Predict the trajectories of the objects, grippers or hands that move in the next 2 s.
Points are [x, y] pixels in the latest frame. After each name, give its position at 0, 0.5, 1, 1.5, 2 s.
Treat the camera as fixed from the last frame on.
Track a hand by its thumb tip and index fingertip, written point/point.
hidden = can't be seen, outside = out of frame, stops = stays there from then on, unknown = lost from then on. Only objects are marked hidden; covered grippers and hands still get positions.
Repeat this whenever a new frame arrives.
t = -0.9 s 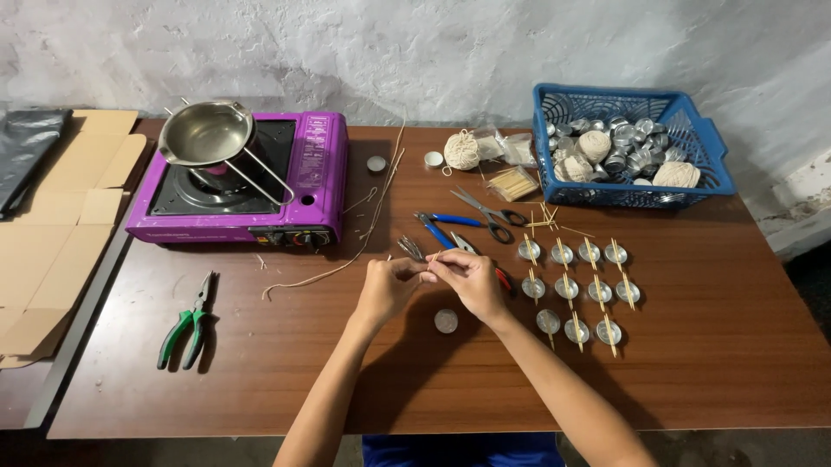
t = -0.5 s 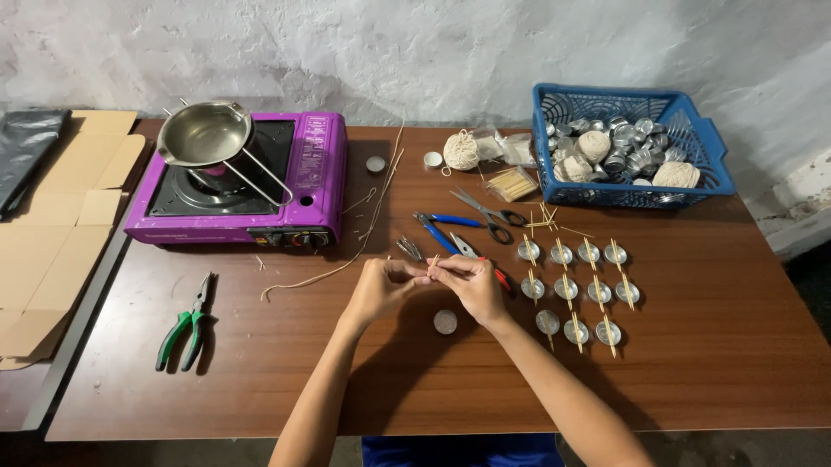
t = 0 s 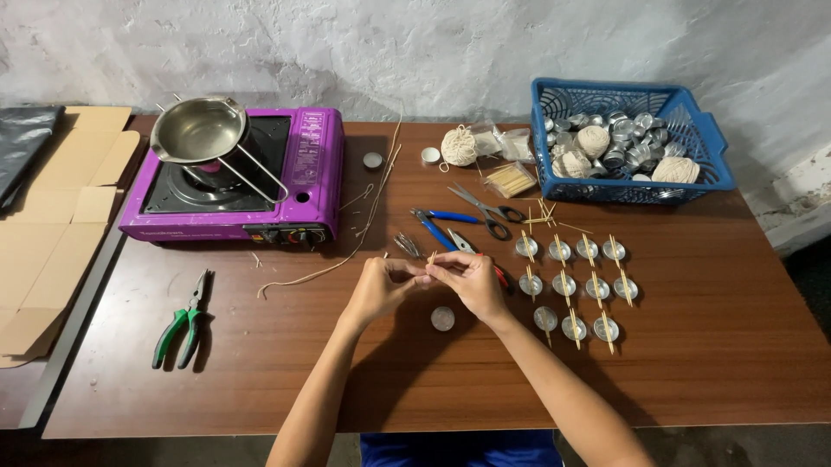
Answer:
small wooden wick-holder sticks: [428, 265] [432, 267] [423, 276] [418, 285] [422, 279]
left hand: [438, 282]/[434, 275] [430, 284]/[430, 277] [372, 301]/[368, 296] [374, 299]/[377, 289] [380, 276]/[382, 272]
right hand: [428, 266]/[430, 256] [430, 269]/[432, 262] [420, 281]/[420, 273] stops

